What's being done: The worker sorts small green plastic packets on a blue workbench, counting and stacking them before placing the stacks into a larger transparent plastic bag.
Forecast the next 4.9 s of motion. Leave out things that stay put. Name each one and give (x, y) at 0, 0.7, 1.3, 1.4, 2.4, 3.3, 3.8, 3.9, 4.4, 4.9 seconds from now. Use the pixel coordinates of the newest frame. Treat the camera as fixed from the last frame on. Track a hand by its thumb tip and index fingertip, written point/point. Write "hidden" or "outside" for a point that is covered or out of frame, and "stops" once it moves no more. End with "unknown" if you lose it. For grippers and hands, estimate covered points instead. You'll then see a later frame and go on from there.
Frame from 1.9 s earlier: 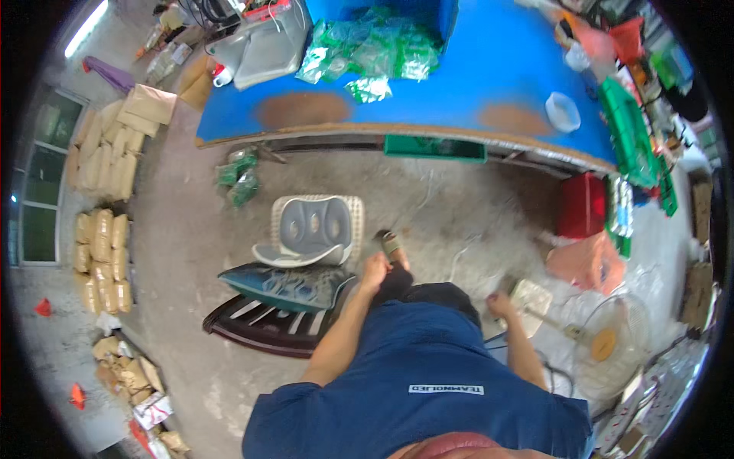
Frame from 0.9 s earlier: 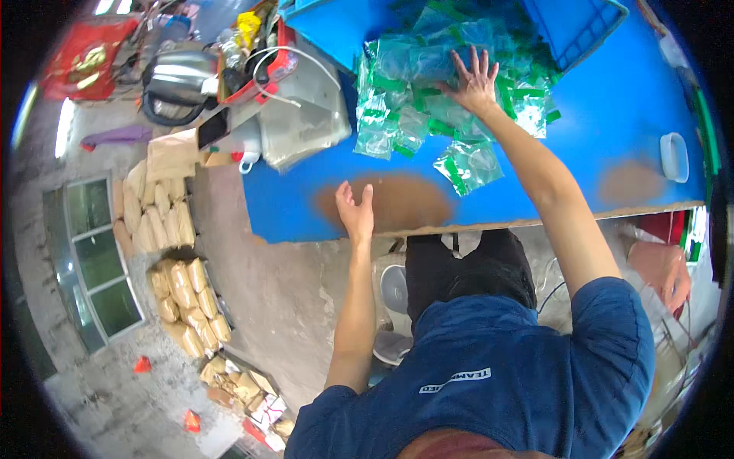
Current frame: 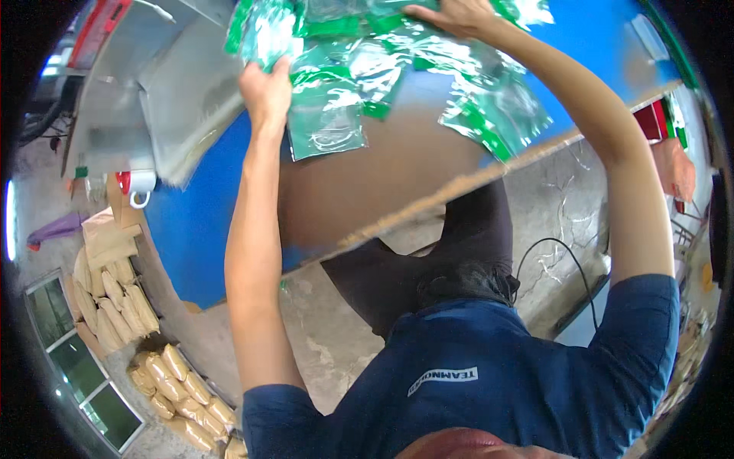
stack of green plastic packets: (266, 29) (282, 89) (325, 230) (323, 238) (315, 254) (347, 251) (374, 248) (384, 235) (377, 234) (356, 240)
green-topped clear packet: hidden hidden (294, 110) (294, 110) (317, 212) hidden hidden hidden hidden hidden
green-topped clear packet: (495, 115) (495, 115) (495, 115) (495, 115) (495, 115) (495, 115) (467, 112) (429, 156) hidden hidden
left hand: (287, 61)/(277, 58) (295, 112)/(278, 114) (346, 255)/(337, 241) (345, 258)/(335, 245) (330, 266)/(318, 251) (363, 261)/(358, 234) (392, 272)/(381, 239) (397, 257)/(390, 227) (385, 251)/(378, 226) (372, 264)/(357, 235)
right hand: (406, 11)/outside (420, 148)/(416, 95) (349, 192)/(325, 173) (350, 181)/(326, 166) (355, 217)/(331, 203) (348, 184)/(351, 160) (487, 137)/(492, 102) (458, 175)/(461, 138) (429, 198)/(429, 173) (432, 122)/(420, 97)

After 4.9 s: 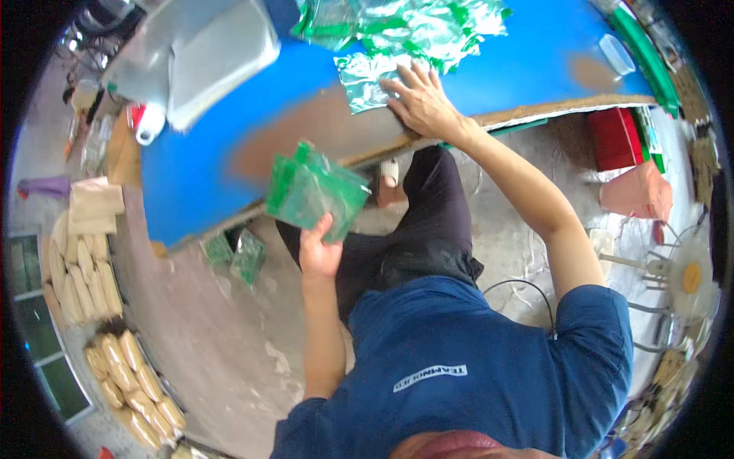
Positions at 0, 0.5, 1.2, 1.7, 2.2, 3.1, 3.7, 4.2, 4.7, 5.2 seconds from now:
stack of green plastic packets: (317, 193) (324, 189) (318, 189) (325, 181) (320, 190) (296, 208) (302, 200) (308, 194) (310, 197) (306, 204)
green-topped clear packet: hidden hidden hidden hidden (382, 86) (334, 118) (344, 100) hidden hidden hidden
green-topped clear packet: hidden hidden hidden hidden hidden hidden hidden hidden (342, 106) (324, 114)
left hand: (327, 215)/(318, 191) (335, 205)/(332, 183) (328, 210)/(321, 187) (333, 208)/(329, 185) (326, 217)/(323, 192) (303, 240)/(307, 210) (311, 232)/(310, 205) (315, 220)/(310, 193) (317, 218)/(316, 192) (306, 235)/(310, 208)
right hand: (392, 99)/(385, 78) (370, 157)/(367, 138) (370, 142)/(354, 144) (365, 152)/(368, 139) (372, 149)/(373, 130) (335, 123)/(322, 106) (362, 145)/(356, 115) (352, 74)/(356, 47) (339, 139)/(328, 135) (342, 119)/(334, 98)

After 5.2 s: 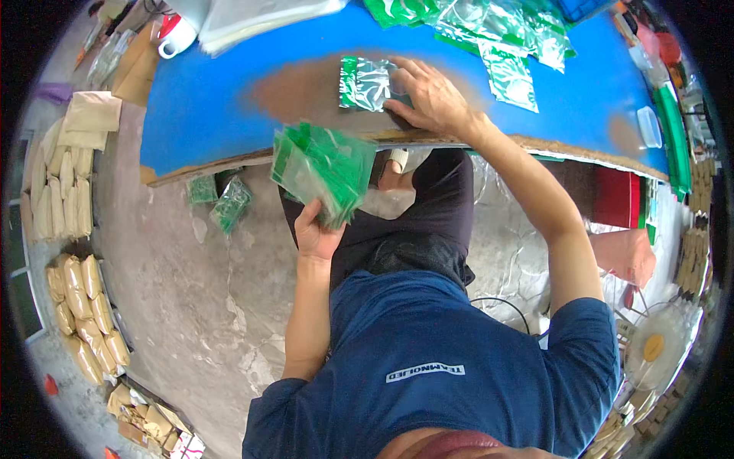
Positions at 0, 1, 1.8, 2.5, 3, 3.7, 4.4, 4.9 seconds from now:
stack of green plastic packets: (322, 170) (319, 169) (309, 171) (362, 167) (347, 162) (302, 190) (318, 175) (363, 158)
green-topped clear packet: (372, 84) (341, 111) hidden hidden hidden hidden hidden hidden
green-topped clear packet: hidden hidden (433, 178) (395, 156) (375, 132) (414, 110) (395, 121) hidden
left hand: (315, 201)/(324, 174) (323, 194)/(318, 164) (293, 203)/(306, 173) (346, 203)/(347, 171) (330, 201)/(341, 171) (292, 220)/(303, 197) (312, 208)/(327, 170) (348, 191)/(355, 170)
right hand: (389, 94)/(387, 72) (367, 121)/(374, 116) (453, 178)/(444, 168) (438, 155)/(406, 161) (399, 152)/(392, 160) (429, 117)/(425, 119) (416, 135)/(415, 138) (495, 96)/(496, 86)

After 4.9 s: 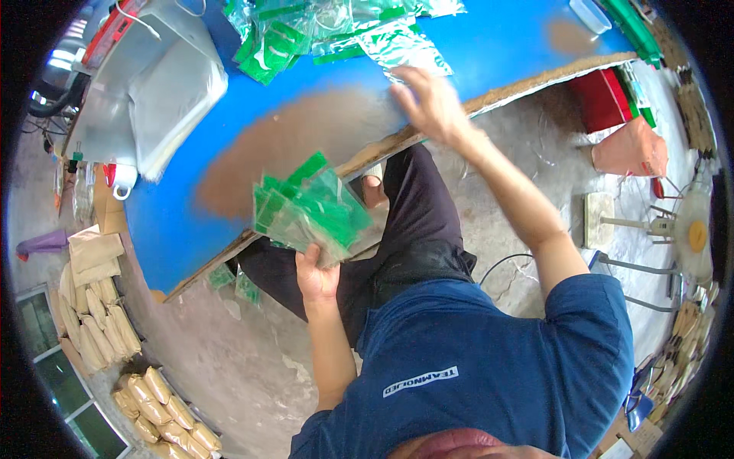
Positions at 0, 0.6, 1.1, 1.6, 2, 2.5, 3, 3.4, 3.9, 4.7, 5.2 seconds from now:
stack of green plastic packets: (312, 210) (315, 216) (283, 225) (282, 238) (285, 249) (275, 254) (278, 234) (278, 243) (288, 237) (309, 241) (289, 221)
green-topped clear packet: (407, 52) (376, 88) hidden hidden hidden hidden hidden hidden hidden hidden hidden
green-topped clear packet: (271, 50) (271, 50) (271, 60) (289, 118) (272, 146) (280, 171) (279, 202) (288, 208) (285, 206) hidden hidden
left hand: (311, 246)/(311, 223) (317, 253)/(320, 226) (293, 253)/(288, 231) (291, 271)/(289, 243) (293, 278)/(292, 242) (282, 283)/(281, 238) (285, 269)/(285, 237) (289, 277)/(287, 242) (295, 275)/(287, 241) (313, 288)/(306, 251) (294, 257)/(291, 232)
right hand: (393, 87)/(393, 74) (393, 88)/(378, 72) (263, 44)/(273, 11) (304, 144)/(288, 95) (313, 149)/(309, 136) (313, 168)/(309, 165) (308, 197)/(307, 194) (311, 196)/(313, 197) (311, 206)/(312, 200) (292, 134)/(295, 119) (303, 139)/(289, 119)

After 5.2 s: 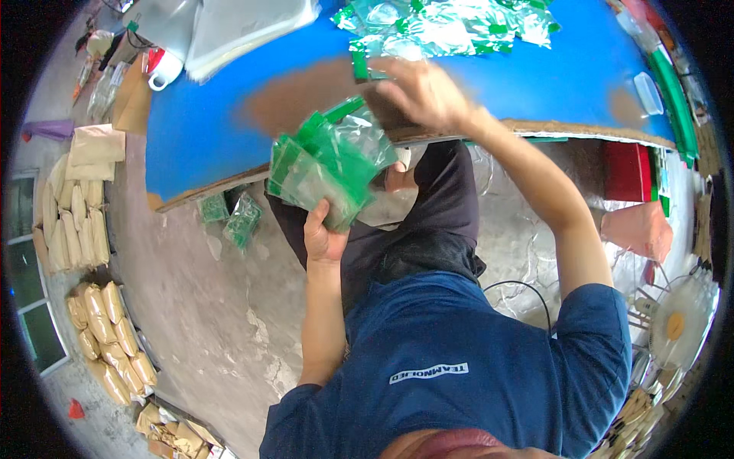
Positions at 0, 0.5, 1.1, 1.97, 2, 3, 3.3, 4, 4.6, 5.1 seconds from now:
stack of green plastic packets: (329, 164) (325, 163) (323, 171) (333, 155) (338, 151) (308, 171) (312, 170) (306, 165) (279, 193) (281, 88)
left hand: (322, 201)/(325, 177) (316, 204)/(324, 176) (318, 213)/(328, 179) (323, 198)/(332, 169) (327, 194)/(338, 163) (308, 217)/(308, 183) (318, 211)/(316, 183) (312, 214)/(315, 180) (279, 222)/(284, 193) (315, 137)/(285, 95)
right hand: (384, 90)/(376, 67) (390, 95)/(381, 73) (388, 153)/(371, 127) (377, 51)/(381, 32) (383, 27)/(393, 1) (355, 77)/(345, 63) (367, 69)/(370, 42) (327, 134)/(338, 120) (400, 56)/(382, 66) (331, 132)/(326, 52)

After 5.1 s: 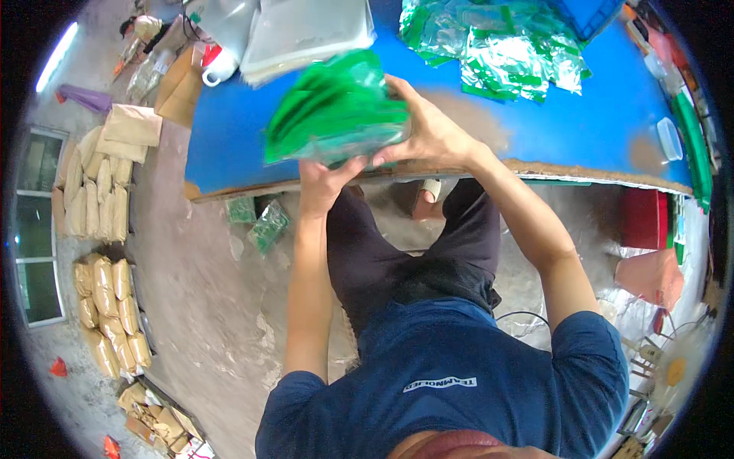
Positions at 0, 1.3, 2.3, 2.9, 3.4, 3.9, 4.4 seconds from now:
stack of green plastic packets: (336, 110) (376, 89) (376, 113) (355, 125) (372, 122) (391, 128) (452, 135)
left hand: (361, 160)/(337, 117) (381, 130)/(352, 91) (382, 153)/(345, 95) (385, 151)/(354, 111) (318, 130)/(323, 102) (358, 110)/(359, 95) (302, 50)/(293, 52)
right hand: (379, 158)/(380, 83) (377, 108)/(385, 84) (391, 126)/(393, 89) (383, 151)/(336, 79) (380, 141)/(386, 94) (387, 159)/(392, 104) (481, 122)/(461, 117)

